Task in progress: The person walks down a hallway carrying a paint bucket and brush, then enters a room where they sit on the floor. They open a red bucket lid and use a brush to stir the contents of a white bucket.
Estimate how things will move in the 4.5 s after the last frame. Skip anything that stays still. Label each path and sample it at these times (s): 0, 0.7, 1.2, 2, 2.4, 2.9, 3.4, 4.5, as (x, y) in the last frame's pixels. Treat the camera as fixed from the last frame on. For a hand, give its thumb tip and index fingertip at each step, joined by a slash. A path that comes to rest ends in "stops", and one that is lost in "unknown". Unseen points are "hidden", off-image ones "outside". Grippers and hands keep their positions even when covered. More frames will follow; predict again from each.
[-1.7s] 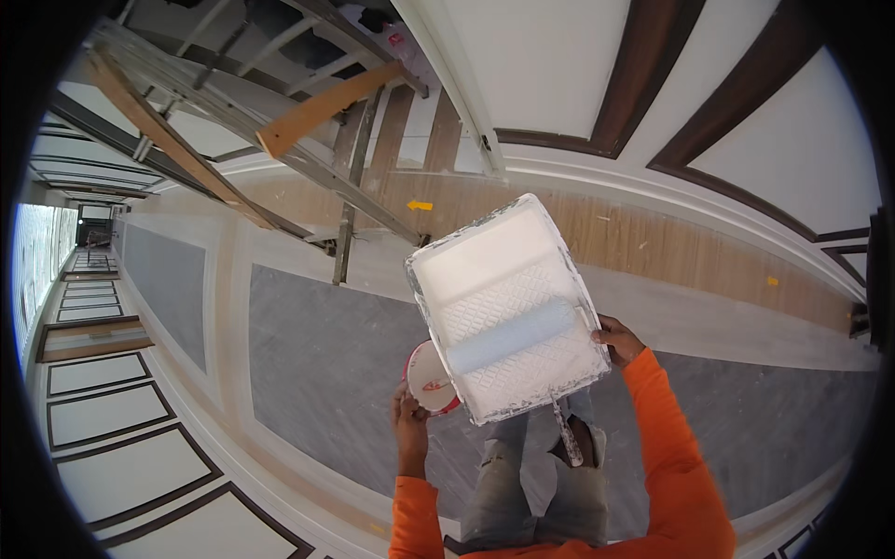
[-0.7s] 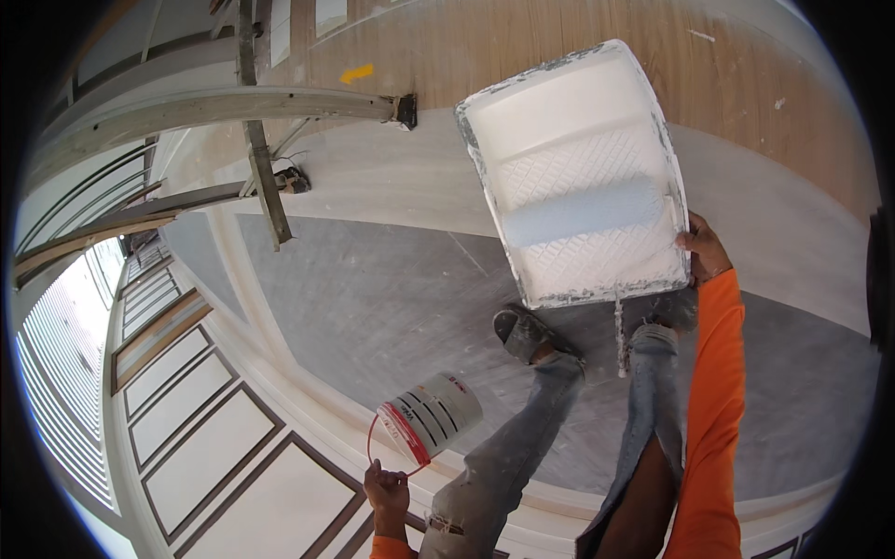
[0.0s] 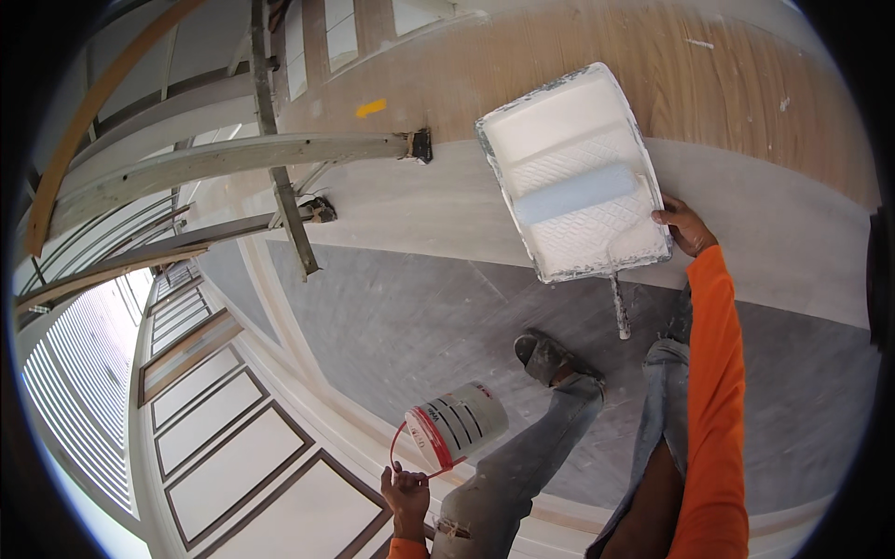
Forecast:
white bucket with red handle: (456, 426) (390, 471) (371, 549) (512, 544) (603, 501) (492, 507) (326, 473) (247, 488)
left hand: (387, 467)/(396, 469) (377, 488)/(386, 490) outside/(382, 550) (428, 532)/(435, 517) (417, 519)/(424, 509) (355, 502)/(352, 489) (389, 505)/(389, 497) (243, 489)/(246, 484)
right hand: (654, 210)/(644, 195) (725, 428)/(721, 424) outside/(522, 539) outside/(516, 552) (618, 517)/(631, 506) (455, 498)/(472, 494) (312, 469)/(319, 464) (247, 489)/(237, 476)

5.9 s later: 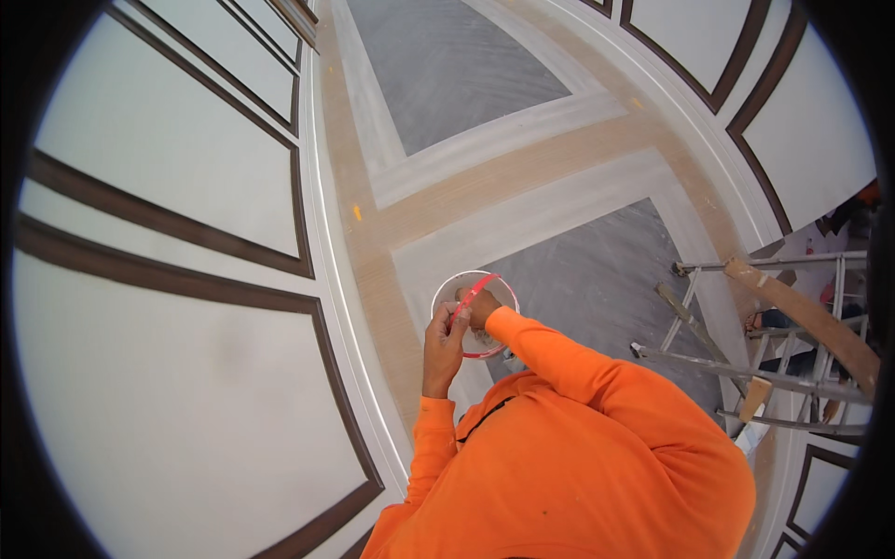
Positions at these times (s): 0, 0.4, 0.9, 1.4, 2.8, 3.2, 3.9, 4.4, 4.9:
white bucket with red handle: (474, 313) (423, 188) (414, 88) (457, 46) (763, 135) (818, 195) (858, 254) (869, 244) hidden
paint brush: hidden (440, 206) (428, 95) (464, 50) (761, 136) (818, 197) (857, 254) (869, 247) hidden
left hand: (470, 309)/(473, 308) (413, 188)/(417, 195) (404, 87)/(408, 96) (448, 41)/(449, 49) (760, 131)/(762, 135) (820, 195)/(819, 199) (857, 258)/(857, 259) (869, 244)/(868, 243) unknown
right hand: (454, 308)/(464, 309) (445, 208)/(449, 204) (438, 87)/(444, 91) (474, 48)/(480, 53) (650, 230)/(641, 234) (702, 242)/(699, 246) (771, 308)/(766, 310) (818, 350)/(816, 352) (838, 331)/(836, 332)

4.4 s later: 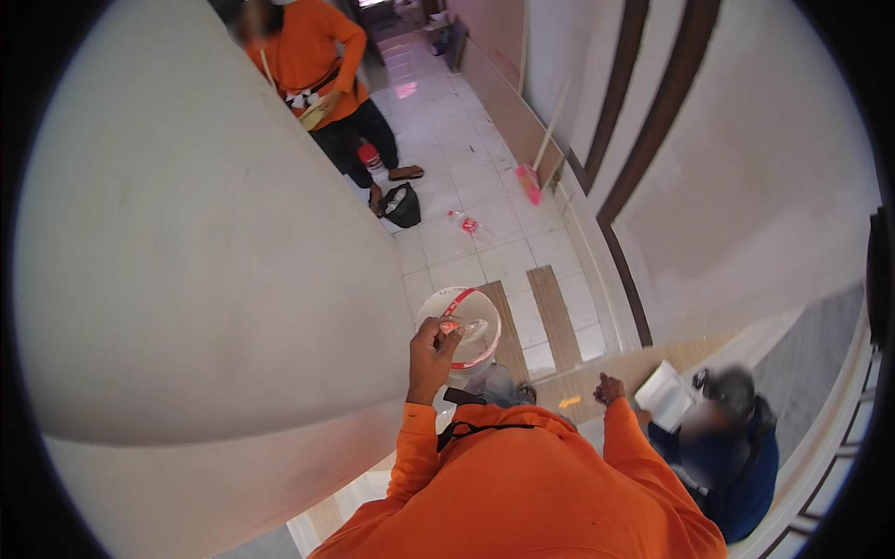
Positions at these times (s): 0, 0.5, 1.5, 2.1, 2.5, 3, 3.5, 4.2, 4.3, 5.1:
white bucket with red handle: (459, 327) (444, 212) (453, 71) (420, 46) (380, 57) (367, 79) (380, 112) (388, 155) (390, 158) (396, 158)
paint brush: (466, 330) hidden hidden hidden (385, 47) (369, 67) (379, 101) (388, 143) (390, 147) (397, 149)
left hand: (460, 333)/(456, 326) (460, 201)/(454, 198) (462, 59)/(460, 61) (420, 38)/(418, 42) (387, 44)/(384, 48) (371, 65)/(369, 68) (380, 98)/(378, 101) (388, 141)/(387, 145) (388, 145)/(387, 149) (396, 150)/(398, 154)
right hand: (598, 380)/(599, 382) (585, 272)/(584, 282) (517, 117)/(518, 121) (473, 60)/(475, 62) (421, 54)/(420, 57) (372, 64)/(371, 68) (369, 87)/(370, 89) (357, 158)/(351, 163) stops

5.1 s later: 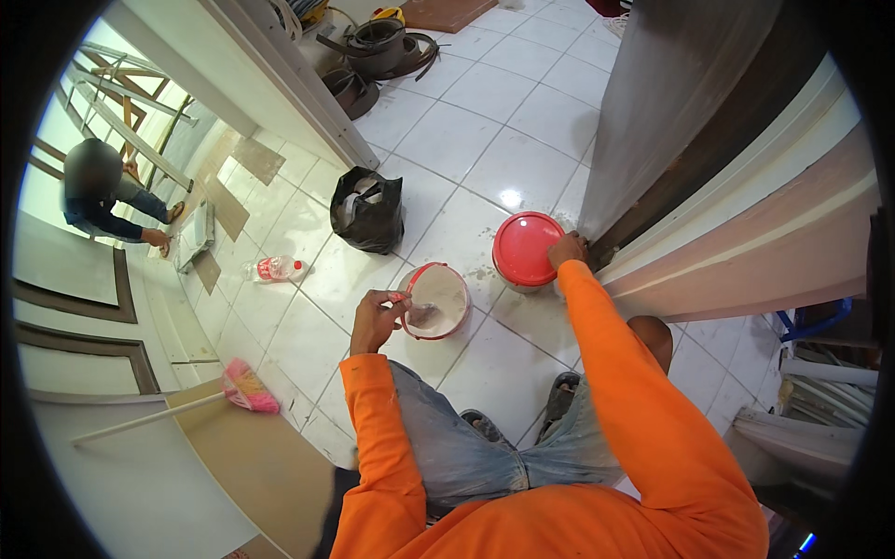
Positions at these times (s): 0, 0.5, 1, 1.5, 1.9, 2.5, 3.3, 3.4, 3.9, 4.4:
paint brush: (417, 310) (407, 289) (428, 278) (432, 278) (390, 292) (380, 308) (467, 307) (462, 309) (479, 313) (495, 306)
red bucket lid: (529, 247) (517, 263) (521, 267) (517, 279) stops
red-rimmed paint bucket: (527, 261) (517, 271) (521, 275) (517, 286) stops
left hand: (406, 302)/(404, 299) (394, 260)/(395, 266) (429, 253)/(426, 260) (447, 255)/(439, 275) (363, 269)/(368, 281) (332, 299)/(343, 319) (426, 316)/(405, 286) (359, 295)/(349, 294) (408, 293)/(407, 308) (408, 294)/(409, 307)
right hand: (550, 247)/(571, 238) (545, 271)/(557, 278) (547, 282)/(551, 294) (531, 288)/(539, 277) (502, 276)/(496, 244) (466, 261)/(471, 257) (483, 309)/(482, 322) (478, 311)/(481, 325) (495, 313)/(508, 328) (515, 313)/(522, 322)

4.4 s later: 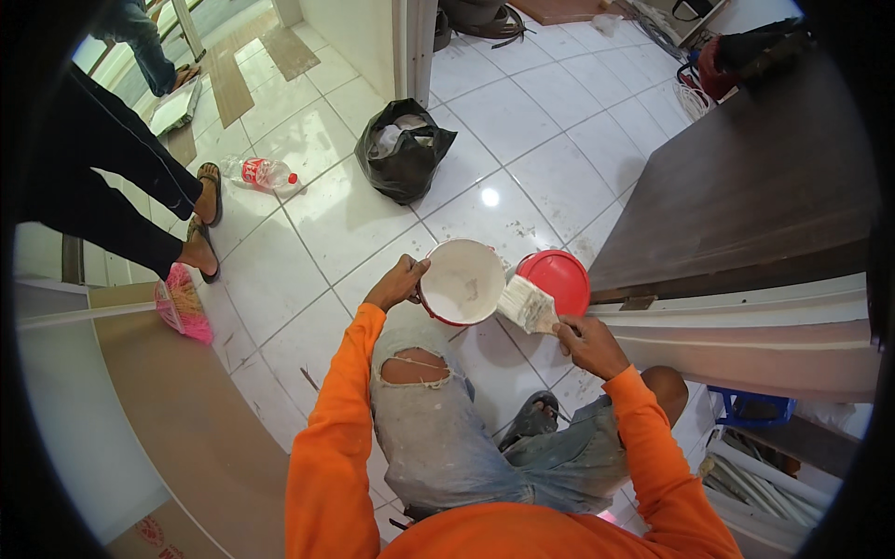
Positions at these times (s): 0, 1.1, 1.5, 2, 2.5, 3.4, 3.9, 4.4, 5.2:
paint brush: (536, 310) (548, 298) (491, 237) (491, 220) (541, 245) (525, 246) (537, 264) (533, 284) (523, 293)
red bucket lid: (554, 285) (554, 285) (554, 285) (541, 288) (544, 327) (536, 341) (551, 349) (560, 349) (561, 355)
red-rimmed paint bucket: (551, 291) (551, 291) (551, 291) (538, 297) (546, 331) (533, 345) (546, 353) stops
left hand: (428, 260)/(418, 273) (414, 251)/(402, 264) (506, 276)/(518, 284) (509, 252)/(503, 254) (536, 294)/(526, 276) (512, 281)/(504, 272) (528, 296)/(522, 288) (538, 315)/(532, 302) (525, 323)/(529, 306)
right hand: (558, 325)/(556, 335) (571, 325)/(560, 315) (512, 284)/(510, 264) (556, 275)/(566, 255) (562, 325)/(589, 314) (527, 330)/(522, 306) (541, 343)/(542, 306) (555, 338)/(564, 309) (550, 355)/(528, 329)

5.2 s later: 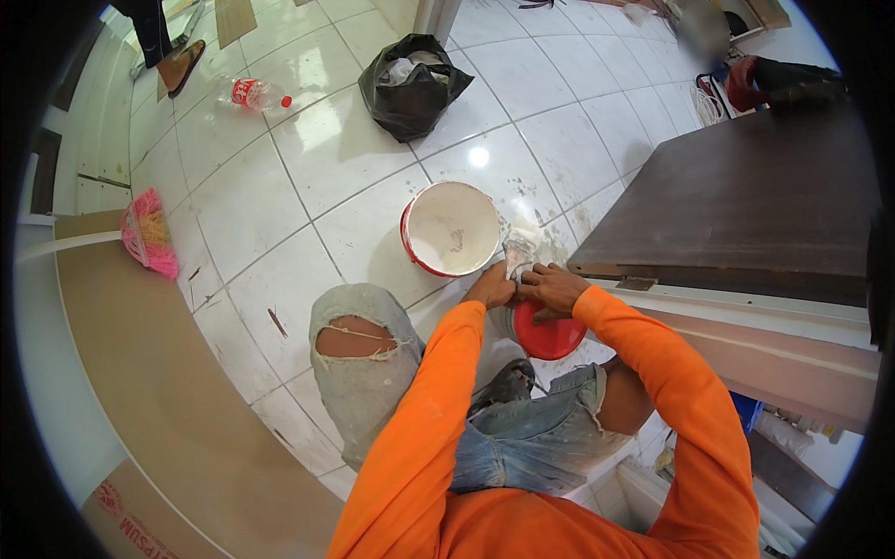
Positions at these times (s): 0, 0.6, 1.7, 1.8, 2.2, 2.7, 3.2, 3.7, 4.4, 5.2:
paint brush: (519, 253) (538, 253) (524, 266) (524, 265) (527, 269) (532, 269) (530, 270) (522, 267) (555, 224) (564, 200)
red bucket lid: (550, 324) (550, 342) (531, 350) (530, 350) (531, 350) (533, 352) (532, 352) (544, 378) (596, 412) (568, 385)
red-rimmed paint bucket: (536, 324) (541, 340) (524, 354) (524, 353) (523, 354) (528, 356) (526, 356) (524, 346) (548, 351) (543, 353)
left hand: (517, 284)/(522, 267) (530, 287)/(536, 274) (523, 306)/(523, 296) (526, 306)/(523, 293) (523, 307)/(519, 292) (530, 307)/(513, 297) (528, 307)/(510, 297) (522, 303)/(506, 291) (569, 266)/(555, 259) (577, 249)/(559, 248)
right hand: (539, 322)/(519, 292) (535, 332)/(538, 301) (531, 340)/(542, 309) (531, 340)/(543, 311) (532, 340)/(541, 312) (533, 339)/(546, 315) (533, 336)/(554, 314) (556, 380)/(569, 363) (611, 438)/(615, 434) (529, 388)/(526, 374)

